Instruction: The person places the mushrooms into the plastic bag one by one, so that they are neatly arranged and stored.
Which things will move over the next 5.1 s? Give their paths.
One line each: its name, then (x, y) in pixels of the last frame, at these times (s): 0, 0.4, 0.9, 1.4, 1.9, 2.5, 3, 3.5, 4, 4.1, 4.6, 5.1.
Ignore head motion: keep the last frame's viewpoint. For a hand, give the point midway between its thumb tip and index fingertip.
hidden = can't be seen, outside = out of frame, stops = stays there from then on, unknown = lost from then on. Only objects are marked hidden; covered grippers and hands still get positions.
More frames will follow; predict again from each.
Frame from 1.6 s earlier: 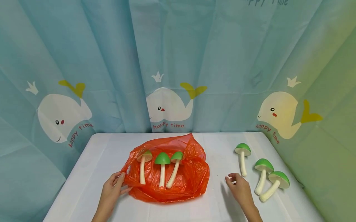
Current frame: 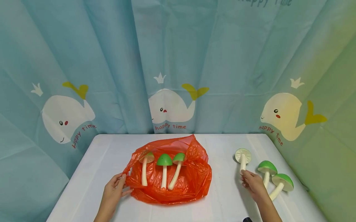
green-capped toy mushroom: (243, 161) (239, 153) (229, 151) (205, 156) (176, 171) (191, 169) (188, 169) (188, 165) (188, 166) (188, 166) (188, 168) (189, 169)
right hand: (241, 172) (239, 166) (227, 167) (202, 178) (178, 190) (184, 185) (183, 184) (185, 180) (184, 182) (184, 183) (185, 189) (190, 185)

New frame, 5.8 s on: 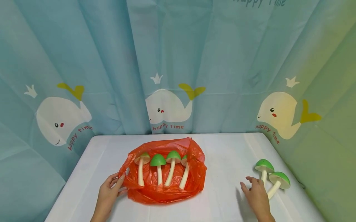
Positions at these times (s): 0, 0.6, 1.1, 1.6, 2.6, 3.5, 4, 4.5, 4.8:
green-capped toy mushroom: (277, 184) (283, 188) hidden hidden (256, 169) (211, 164) (189, 162) (167, 161) (161, 162)
right hand: (245, 183) (268, 193) unknown

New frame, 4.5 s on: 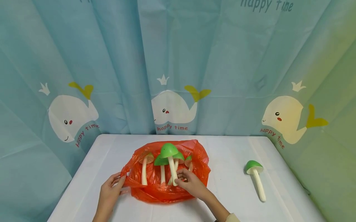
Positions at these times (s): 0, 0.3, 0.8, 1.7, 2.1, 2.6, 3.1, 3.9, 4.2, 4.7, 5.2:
green-capped toy mushroom: (171, 160) (165, 162) (158, 171) (156, 177) stops
right hand: (174, 179) (170, 180) (166, 189) (166, 193) (167, 194) (168, 195) (171, 197) (198, 181) (232, 179) (260, 195) (266, 198)

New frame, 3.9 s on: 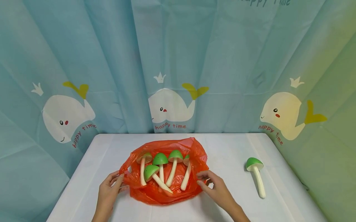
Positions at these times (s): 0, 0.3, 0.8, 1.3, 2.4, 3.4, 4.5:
green-capped toy mushroom: (256, 173) (256, 173) (256, 173) (259, 173) (246, 160) (188, 162) hidden
right hand: (197, 180) (231, 177) (260, 192) (265, 195) (246, 177) (193, 186) unknown

